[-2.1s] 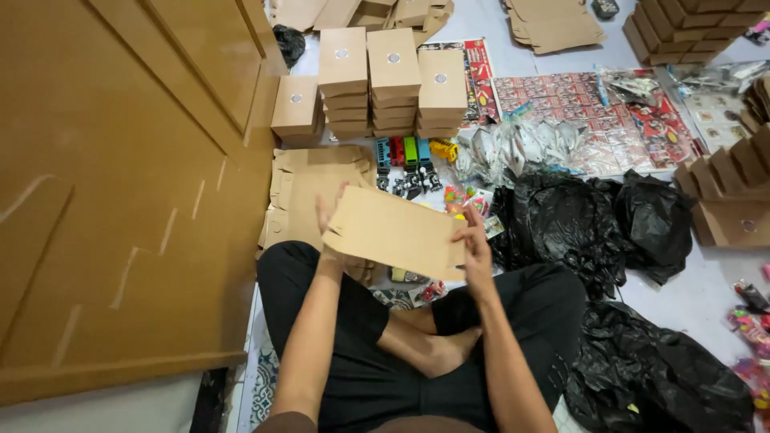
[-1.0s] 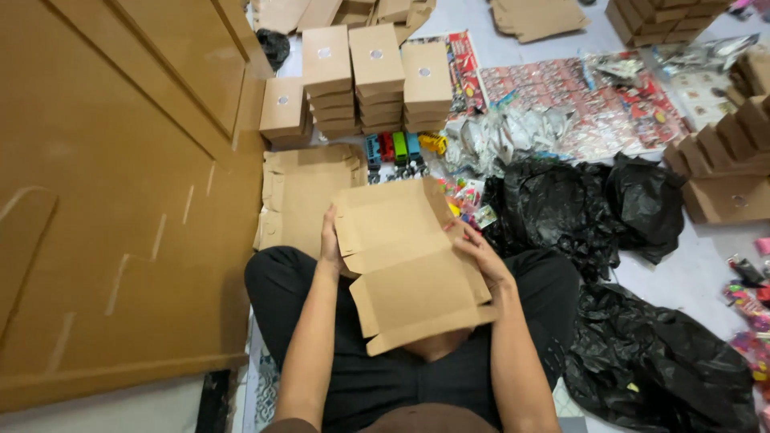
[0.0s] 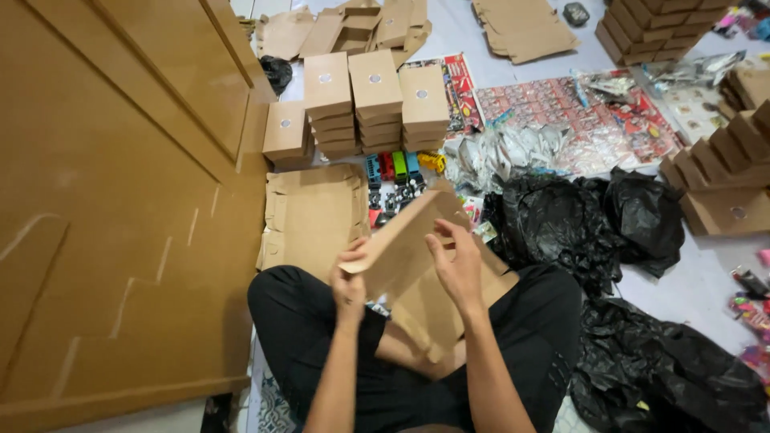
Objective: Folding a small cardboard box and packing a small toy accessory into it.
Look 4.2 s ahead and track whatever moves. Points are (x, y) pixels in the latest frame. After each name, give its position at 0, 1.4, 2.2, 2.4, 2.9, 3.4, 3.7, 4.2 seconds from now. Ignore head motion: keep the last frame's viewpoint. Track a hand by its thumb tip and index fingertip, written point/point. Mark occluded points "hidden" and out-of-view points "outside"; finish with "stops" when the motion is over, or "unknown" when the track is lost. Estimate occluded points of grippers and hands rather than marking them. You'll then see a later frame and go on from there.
brown cardboard box blank: (423, 267) (382, 217) (377, 229) (381, 226) (369, 236) (380, 237) (382, 235) (394, 242)
left hand: (363, 255)/(367, 257) (345, 248)/(345, 248) (373, 247)/(375, 245) (403, 255)/(400, 270) (362, 247)/(363, 249) (352, 244)/(359, 247) (356, 246)/(360, 247) (379, 250)/(375, 242)
right hand: (428, 237)/(434, 221) (378, 280)/(385, 268) (405, 258)/(411, 256) (409, 257)/(412, 260) (401, 263)/(400, 265) (412, 260)/(413, 261) (413, 258)/(415, 256) (436, 248)/(437, 236)

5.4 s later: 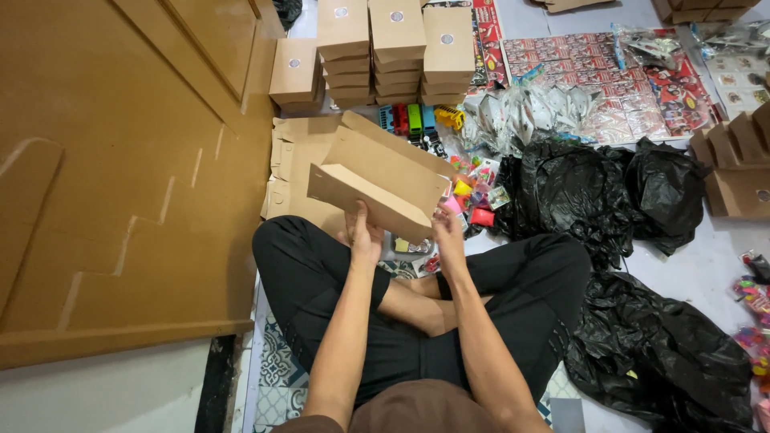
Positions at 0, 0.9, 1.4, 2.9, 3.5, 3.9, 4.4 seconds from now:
brown cardboard box blank: (383, 178) (403, 191) (392, 185) (390, 190) (405, 179) (400, 178) (405, 183)
left hand: (363, 199)/(347, 204) (389, 205)/(382, 205) (383, 199)/(376, 201) (374, 201)/(371, 203) (398, 214)/(395, 213) (373, 199)/(373, 201) (360, 200)/(366, 206)
right hand: (433, 225)/(439, 202) (415, 223)/(419, 222) (408, 219)/(421, 212) (413, 223)/(416, 218) (421, 216)/(428, 215) (423, 216)/(428, 213) (433, 217)/(434, 215)

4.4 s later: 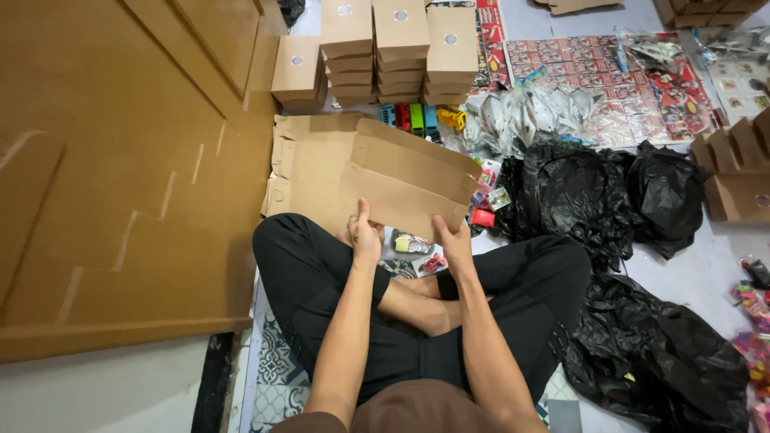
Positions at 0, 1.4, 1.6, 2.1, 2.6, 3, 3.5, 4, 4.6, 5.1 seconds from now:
brown cardboard box blank: (409, 180) (471, 201) (461, 199) (448, 199) (444, 201) (449, 206) (439, 217) (437, 211) (470, 198) (460, 220)
left hand: (363, 197)/(368, 203) (447, 193)/(442, 187) (435, 191)/(429, 173) (399, 182)/(396, 167) (442, 203)/(430, 198) (400, 190)/(391, 169) (410, 199)/(412, 195) (417, 194)/(419, 189) (416, 217)/(426, 218) (422, 215)/(427, 207)
right hand: (437, 215)/(438, 214) (512, 178)/(529, 150) (517, 184)/(546, 152) (471, 209)/(478, 192) (453, 215)/(460, 203) (463, 215)/(465, 217) (464, 197)/(488, 175) (439, 199)/(441, 188) (482, 195)/(493, 197) (474, 210)/(483, 206)

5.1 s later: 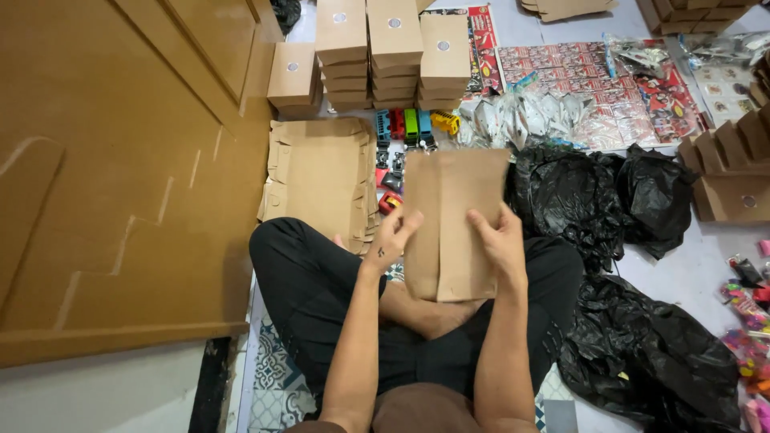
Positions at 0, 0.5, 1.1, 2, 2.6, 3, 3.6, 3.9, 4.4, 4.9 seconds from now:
brown cardboard box blank: (452, 224) (428, 226) (452, 204) (432, 200) (440, 206) (433, 212) (434, 208) (437, 207) (429, 199) (461, 190)
left hand: (415, 219)/(420, 212) (379, 205)/(385, 201) (422, 212)/(417, 191) (400, 204)/(394, 187) (439, 219)/(417, 178) (425, 212)/(382, 180) (423, 212)/(411, 197) (424, 211)/(418, 200) (413, 207)/(414, 201) (432, 221)/(427, 212)
right hand: (465, 213)/(474, 209) (448, 214)/(451, 205) (429, 219)/(474, 178) (461, 215)/(472, 178) (451, 214)/(460, 188) (450, 207)/(477, 188) (459, 203)/(466, 194) (457, 205)/(460, 201) (449, 212)/(457, 195) (471, 207)/(473, 201)

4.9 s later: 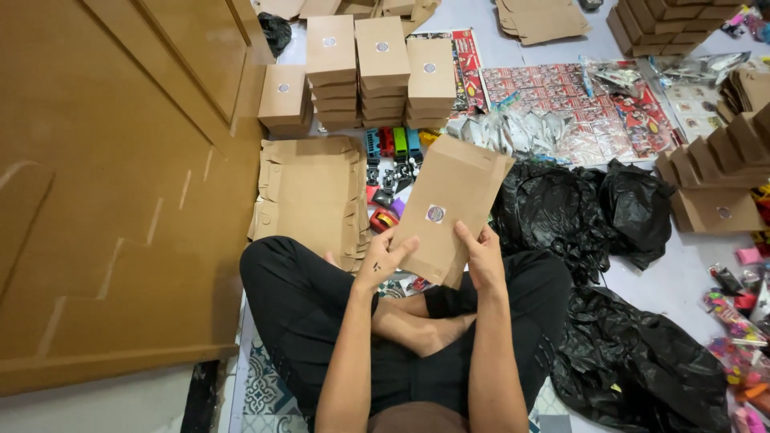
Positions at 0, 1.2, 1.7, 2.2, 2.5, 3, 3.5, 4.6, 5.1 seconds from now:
brown cardboard box blank: (448, 209) (411, 219) (428, 253) (432, 259) (431, 287) (429, 285) (427, 281) (411, 264) (413, 260)
left hand: (420, 240)/(415, 231) (361, 219)/(358, 213) (358, 216)/(365, 197) (396, 235)/(400, 213) (400, 234)/(395, 235) (403, 230)/(395, 216) (389, 221)/(392, 219) (370, 224)/(367, 220) (375, 214)/(361, 212)
right hand: (457, 225)/(460, 219) (498, 228)/(470, 204) (496, 223)/(486, 212) (492, 230)/(495, 240) (483, 231)/(484, 236) (471, 229)/(472, 228) (468, 230)/(472, 227) (463, 228)/(464, 218) (459, 232)/(456, 219)

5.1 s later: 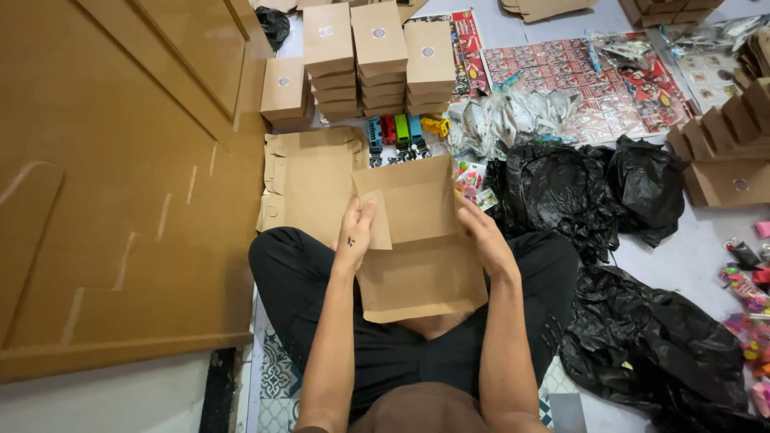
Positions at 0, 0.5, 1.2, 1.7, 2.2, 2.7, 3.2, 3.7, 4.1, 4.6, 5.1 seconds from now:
brown cardboard box blank: (417, 241) (426, 247) (433, 257) (425, 271) (425, 272) (438, 212) (440, 201) (439, 208) (440, 206) (428, 217) (421, 209)
left hand: (377, 197)/(364, 195) (390, 207)/(387, 190) (391, 211)/(393, 215) (427, 203)/(423, 212) (433, 203)/(427, 207) (357, 191)/(371, 182) (382, 203)/(381, 185) (380, 201)/(386, 185) (389, 198)/(396, 191) (380, 204)/(383, 198) (376, 201)/(378, 197)
right hand: (462, 211)/(460, 198) (458, 213)/(455, 210) (453, 218)/(455, 212) (436, 232)/(439, 229) (440, 228)/(444, 226) (498, 197)/(494, 198) (512, 200)/(497, 185) (484, 216)/(482, 194) (485, 209)/(483, 191) (481, 214)/(474, 202) (463, 211)/(459, 209)

